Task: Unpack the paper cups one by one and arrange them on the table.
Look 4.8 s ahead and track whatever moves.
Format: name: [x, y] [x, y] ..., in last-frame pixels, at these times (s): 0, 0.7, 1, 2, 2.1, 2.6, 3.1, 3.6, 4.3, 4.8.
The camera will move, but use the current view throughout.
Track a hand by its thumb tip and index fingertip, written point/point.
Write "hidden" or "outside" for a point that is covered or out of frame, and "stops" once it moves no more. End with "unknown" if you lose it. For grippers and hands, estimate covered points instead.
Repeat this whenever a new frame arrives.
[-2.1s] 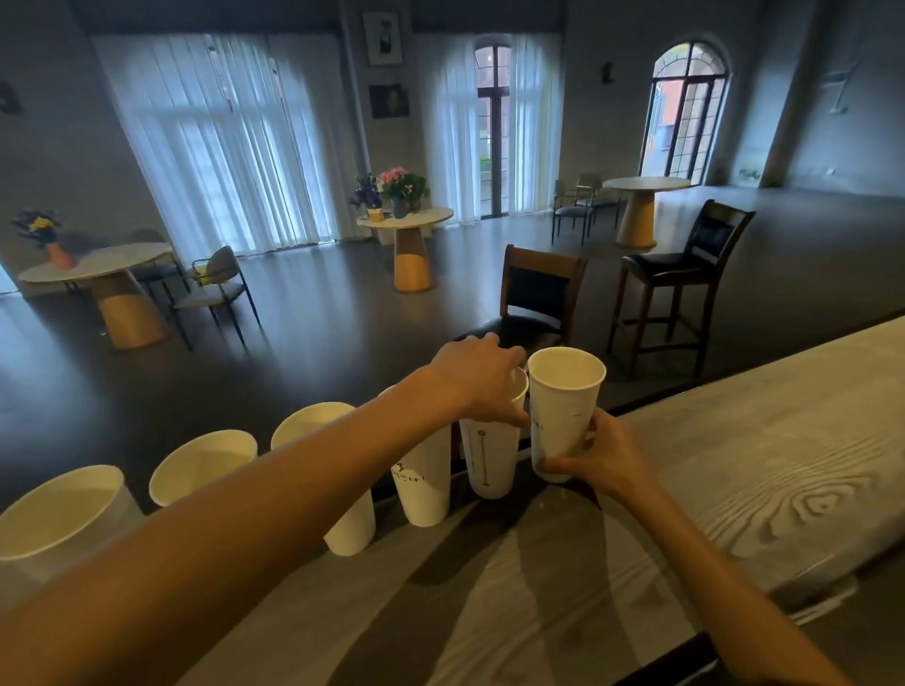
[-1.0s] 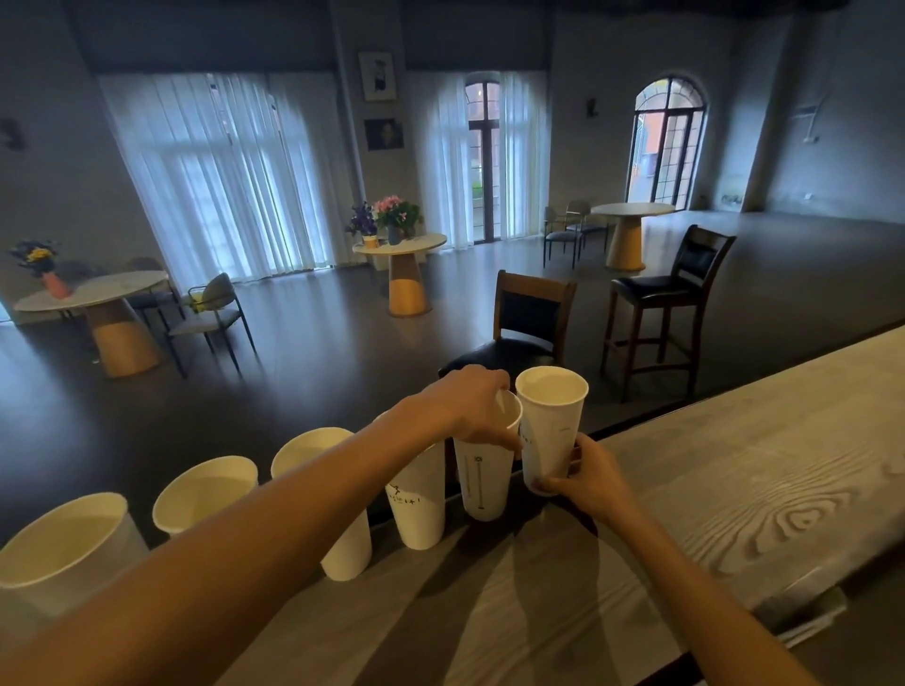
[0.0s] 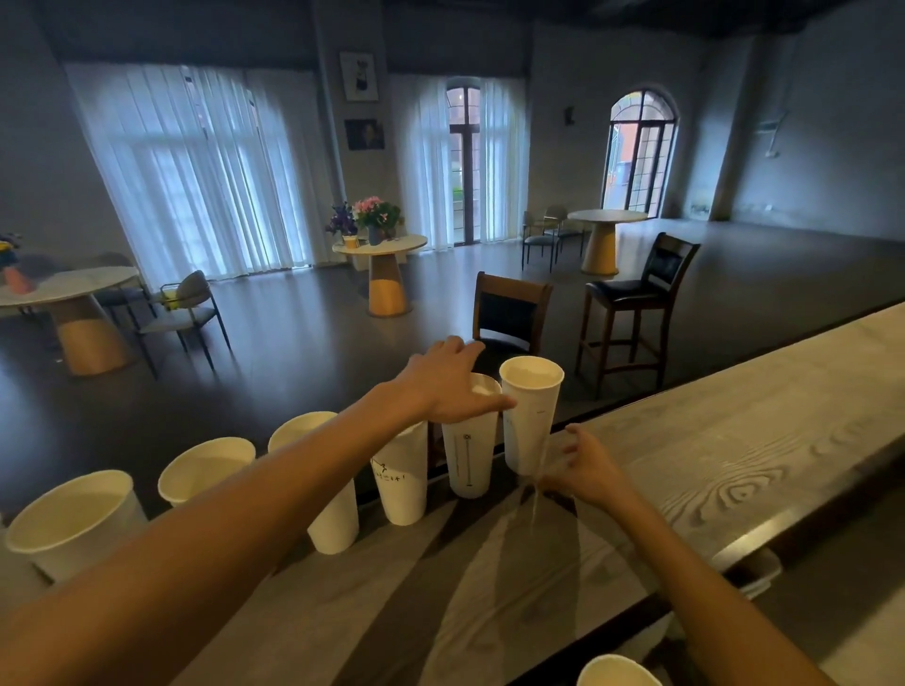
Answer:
left hand: [512, 402]/[483, 343] outside outside outside unknown
right hand: [534, 481]/[566, 423] outside/[593, 636] outside/[609, 676] outside unknown

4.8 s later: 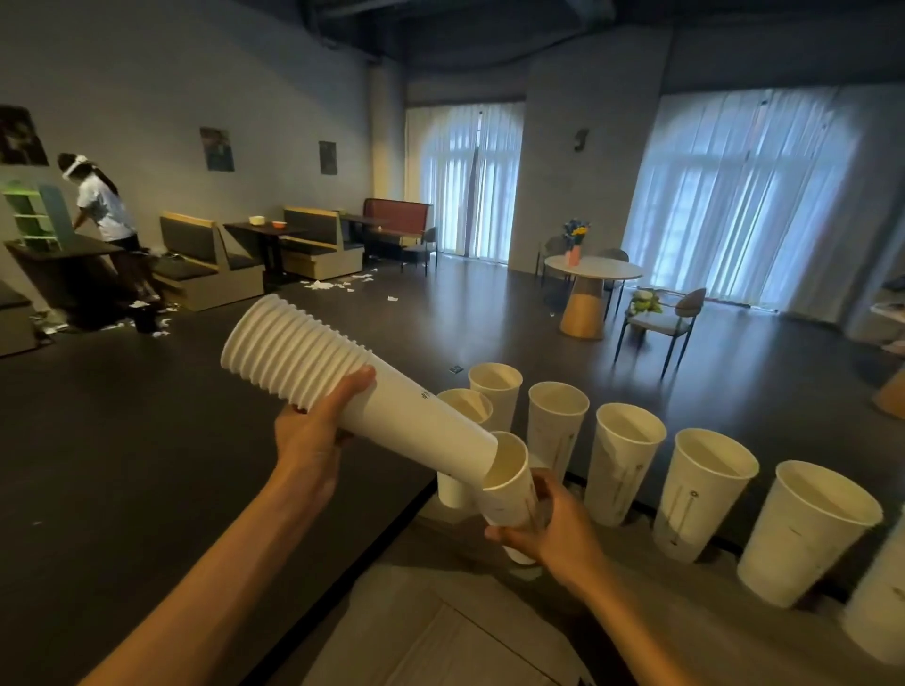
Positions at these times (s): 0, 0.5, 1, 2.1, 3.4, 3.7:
stack of white paper cups: [361, 392] [432, 411] [592, 491] [579, 423] [770, 475] [897, 575]
white paper cup: [509, 495] [528, 458] [525, 482] stops
white paper cup: hidden hidden hidden [588, 539] [600, 509] [600, 509]
left hand: [369, 385]/[327, 367] [442, 403]/[413, 365] [606, 460]/[561, 414] [614, 393]/[552, 360] [828, 450]/[738, 388] outside/[833, 466]
right hand: [486, 534]/[517, 472] [498, 504]/[532, 462] [619, 508]/[583, 512] [614, 587]/[638, 558] unknown

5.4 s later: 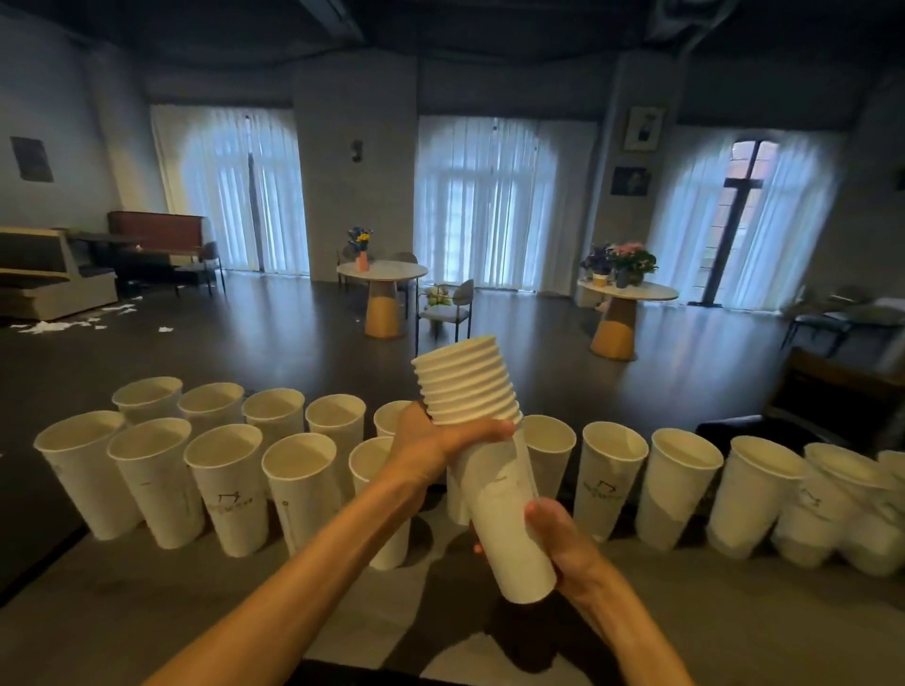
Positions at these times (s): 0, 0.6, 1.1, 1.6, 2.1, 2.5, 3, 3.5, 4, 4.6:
stack of white paper cups: [488, 470] [391, 363] [565, 470] [557, 414] [603, 413] [677, 501] [726, 500] [778, 498] [820, 471] [846, 443]
white paper cup: hidden hidden hidden [582, 553] [538, 533] [537, 518] stops
white paper cup: hidden hidden hidden hidden hidden hidden hidden hidden [790, 569] [699, 546]
left hand: [515, 431]/[477, 394] [423, 340]/[373, 315] [584, 427]/[555, 386] [603, 391]/[529, 353] [648, 372]/[591, 328] [750, 450]/[668, 408] unknown
right hand: [511, 514]/[482, 502] [439, 547]/[474, 491] [589, 495]/[550, 518] [570, 593]/[590, 523] [590, 579]/[583, 531] [688, 594]/[695, 546] unknown

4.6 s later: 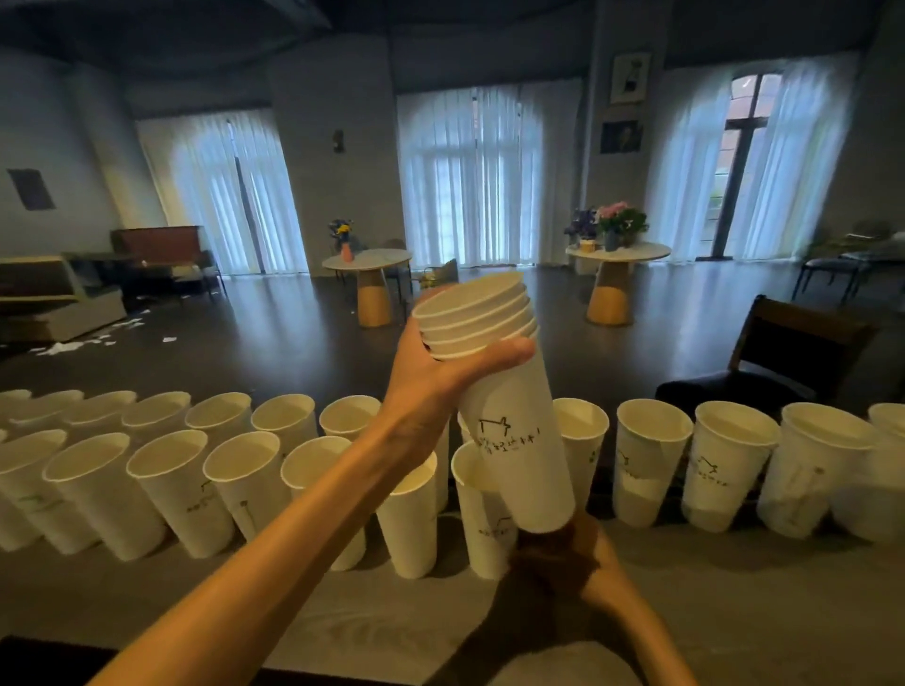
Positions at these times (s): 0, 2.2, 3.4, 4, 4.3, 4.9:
stack of white paper cups: [498, 403] [742, 392] [892, 483] hidden hidden hidden
white paper cup: [488, 516] [537, 488] stops
white paper cup: hidden [714, 554] [712, 529] stops
white paper cup: hidden hidden [858, 566] [776, 524] [801, 538] [801, 538]
left hand: [526, 350]/[472, 295] [813, 347]/[698, 288] outside/[898, 372] outside/[901, 252] outside outside
right hand: [518, 561]/[527, 514] [670, 578]/[698, 524] [828, 607]/[836, 540] [745, 597]/[764, 532] outside outside

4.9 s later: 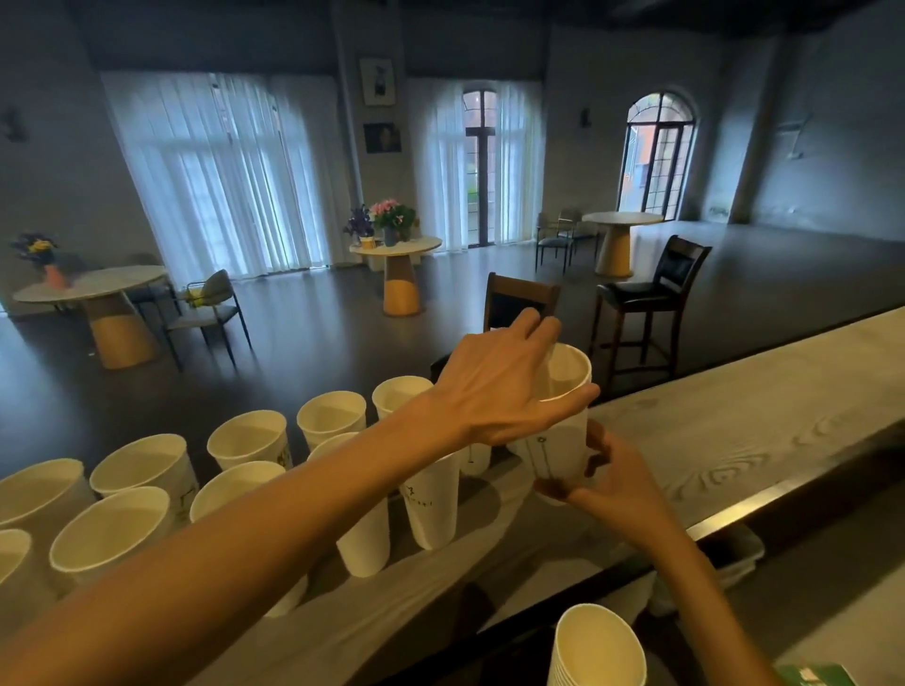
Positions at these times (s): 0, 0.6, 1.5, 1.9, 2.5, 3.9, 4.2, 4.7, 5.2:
stack of paper cups with green logo: [597, 651] [597, 651] [597, 651] [597, 651] [597, 651] outside outside hidden hidden
white paper cup: [557, 385] [552, 345] [502, 476] [500, 477] [493, 463] [493, 463] [493, 463] hidden hidden
white paper cup: [556, 441] [597, 431] [561, 432] [558, 434] [573, 430] [573, 430] [573, 430] hidden hidden
left hand: [590, 380]/[552, 337] [550, 258]/[517, 277] [542, 451]/[512, 401] [535, 458]/[509, 398] [624, 486]/[615, 414] outside/[31, 625] outside unknown
right hand: [537, 483]/[559, 417] [567, 479]/[612, 440] [543, 496]/[564, 452] [547, 508]/[576, 451] [586, 545]/[602, 507] outside outside unknown

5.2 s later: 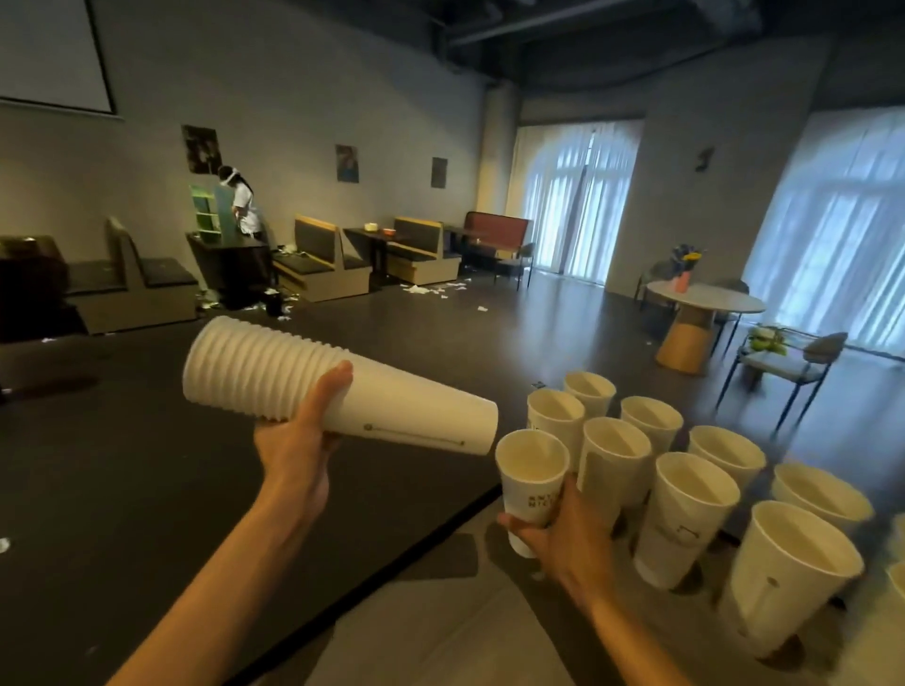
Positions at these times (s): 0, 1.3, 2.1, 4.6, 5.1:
stack of paper cups with green logo: [337, 388] [483, 407] [544, 430] [789, 445] outside
white paper cup: hidden [565, 521] [588, 519] stops
left hand: [347, 384]/[295, 376] [522, 438]/[487, 382] [555, 411]/[523, 373] outside/[854, 403] outside
right hand: [493, 523]/[534, 475] [539, 556]/[570, 486] [624, 547]/[620, 543] outside/[761, 618] outside

